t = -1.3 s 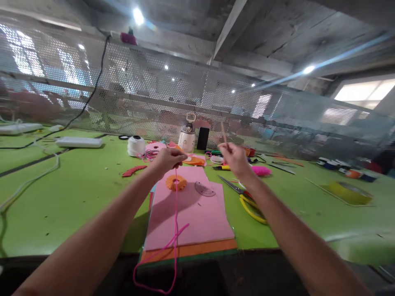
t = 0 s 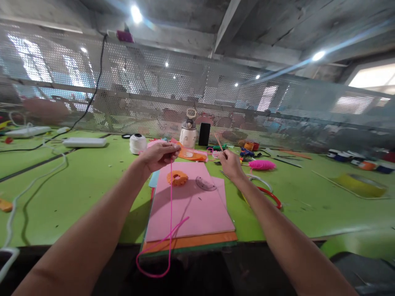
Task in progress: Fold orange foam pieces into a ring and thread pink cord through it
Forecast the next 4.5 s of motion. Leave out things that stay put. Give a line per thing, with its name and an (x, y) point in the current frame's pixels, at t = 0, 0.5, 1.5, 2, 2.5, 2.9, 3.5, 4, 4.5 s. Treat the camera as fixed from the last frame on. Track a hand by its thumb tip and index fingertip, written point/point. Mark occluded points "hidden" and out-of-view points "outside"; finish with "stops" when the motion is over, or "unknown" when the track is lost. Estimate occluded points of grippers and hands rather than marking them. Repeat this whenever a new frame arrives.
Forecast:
pink cord: (172, 206) (152, 182) (204, 122) (172, 168) (165, 166) (161, 167) (171, 163) (193, 179) (206, 172)
thin wooden stick: (222, 150) (225, 149) (214, 152) (208, 159) (191, 174) (189, 176) (213, 154) (215, 158) (217, 155)
left hand: (181, 148)/(177, 152) (163, 129)/(163, 131) (159, 91)/(161, 89) (134, 137)/(135, 136) (132, 141)/(131, 140) (131, 145)/(130, 143) (122, 146)/(124, 143) (182, 154)/(183, 151) (207, 174)/(204, 180)
right hand: (218, 153)/(222, 160) (225, 155)/(224, 160) (209, 159)/(214, 166) (204, 162)/(209, 167) (195, 184)/(196, 186) (199, 186)/(197, 187) (211, 173)/(213, 172) (207, 174)/(211, 172) (205, 167)/(209, 168)

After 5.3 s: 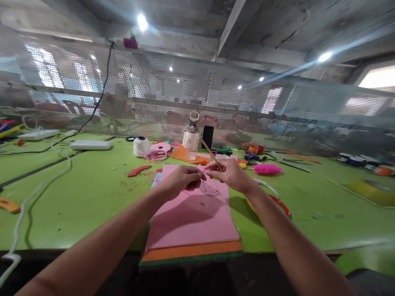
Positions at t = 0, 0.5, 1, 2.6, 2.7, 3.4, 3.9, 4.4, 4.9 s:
pink cord: (204, 173) (203, 173) (202, 174) (191, 158) (190, 157) (190, 182) (192, 183) (205, 182) (199, 189)
thin wooden stick: (216, 161) (217, 160) (218, 163) (243, 160) (240, 162) (213, 166) (204, 164) (215, 158) (214, 165)
left hand: (205, 176)/(205, 181) (202, 175)/(200, 181) (194, 175)/(194, 180) (148, 141)/(145, 142) unknown
right hand: (205, 174)/(204, 171) (208, 172)/(210, 177) (210, 175)/(212, 179) (232, 168)/(234, 172) (228, 172)/(231, 175) (212, 163)/(207, 171) (202, 168)/(198, 169) (204, 164)/(208, 171) (202, 168)/(210, 172)

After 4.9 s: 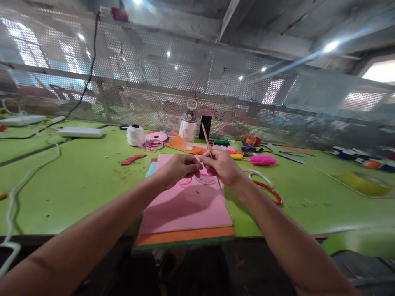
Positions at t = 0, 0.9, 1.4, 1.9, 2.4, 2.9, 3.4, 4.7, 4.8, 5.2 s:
pink cord: (194, 177) (180, 167) (180, 167) (179, 168) (184, 169) stops
thin wooden stick: (210, 153) (194, 163) (199, 180) (199, 181) (198, 178) (198, 177) (197, 180) stops
left hand: (207, 167)/(200, 172) (183, 140)/(182, 143) (184, 142)/(185, 145) (183, 144)/(185, 144) (183, 145)/(186, 144) (182, 144)/(186, 144) (181, 146)/(187, 148) (180, 145)/(185, 148) (180, 146)/(184, 149) (181, 144)/(184, 151)
right hand: (198, 156)/(206, 161) (190, 162)/(194, 170) (191, 163)/(193, 171) (190, 164)/(190, 172) (189, 164)/(192, 173) (190, 163)/(191, 172) stops

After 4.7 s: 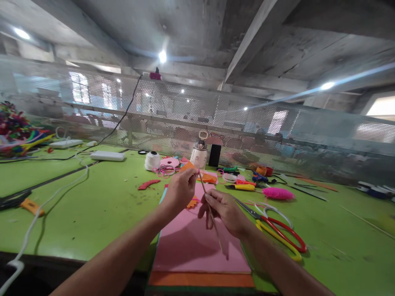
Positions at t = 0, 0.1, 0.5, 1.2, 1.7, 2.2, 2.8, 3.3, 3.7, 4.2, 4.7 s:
pink cord: (199, 201) (199, 201) (199, 202) (206, 189) (206, 187) (210, 200) (229, 252) (245, 285) (241, 279) (235, 266) (224, 249)
thin wooden stick: (211, 212) (211, 212) (209, 210) (206, 203) (206, 206) (217, 206) (226, 222) (238, 251) (229, 235) (222, 232) (213, 209)
orange foam ring: (192, 203) (192, 203) (192, 203) (192, 203) (192, 203) (192, 203) (192, 203) (192, 203) (187, 199) (187, 197) (185, 182)
left hand: (195, 175)/(199, 178) (195, 176)/(198, 179) (197, 175)/(199, 181) (201, 182)/(208, 180) (200, 181)/(207, 181) (206, 175)/(210, 183) (220, 202)/(226, 206) (228, 241)/(234, 236) (183, 188)/(181, 185) (186, 195)/(181, 194) (186, 183)/(183, 179)
right hand: (204, 194)/(204, 203) (203, 194)/(204, 204) (203, 195)/(203, 205) (205, 198)/(204, 210) (205, 199)/(203, 212) (212, 192)/(208, 199) (222, 209)/(217, 211) (236, 248)/(226, 257) (222, 226)/(215, 229) (213, 217)/(209, 225) (203, 198)/(198, 203)

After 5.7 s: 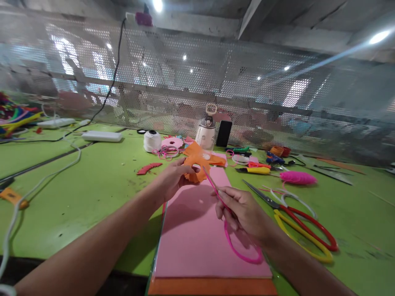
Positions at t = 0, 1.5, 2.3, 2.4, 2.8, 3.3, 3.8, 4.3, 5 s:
pink cord: (232, 245) (235, 253) (243, 252) (243, 253) (243, 255) (241, 254) (234, 252) (224, 243) (219, 234)
thin wooden stick: (228, 210) (233, 224) (251, 228) (251, 228) (247, 230) (235, 226) (215, 200) (212, 197) (214, 197)
orange foam ring: (196, 169) (204, 177) (202, 181) (202, 182) (205, 185) (204, 182) (203, 178) stops
left hand: (196, 172)/(198, 163) (197, 166)/(195, 172) (197, 171)/(201, 171) (197, 171)/(202, 172) (201, 172)/(202, 175) unknown
right hand: (217, 191)/(210, 197) (217, 194)/(212, 204) (223, 195)/(218, 200) (223, 198)/(216, 201) (221, 200)/(214, 202) (218, 196)/(214, 204) (214, 199)/(214, 209) (214, 205)/(211, 210) (217, 206)/(212, 209)

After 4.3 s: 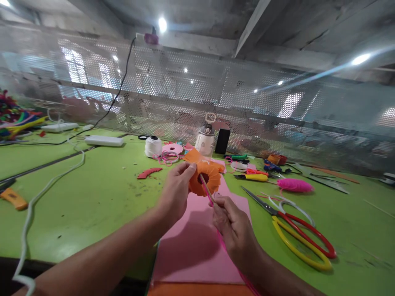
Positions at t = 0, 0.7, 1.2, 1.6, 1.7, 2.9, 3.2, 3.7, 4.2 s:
pink cord: (223, 245) (219, 236) (213, 195) (222, 238) (232, 242) (226, 246) (222, 248) (226, 247) (227, 232)
right hand: (213, 207)/(211, 213) (216, 209)/(211, 212) (217, 211)/(210, 206) (218, 205)/(212, 206) (218, 206)/(212, 204) (217, 209)/(210, 212) (216, 199)/(210, 206) (217, 202)/(209, 206) (219, 203)/(213, 209)

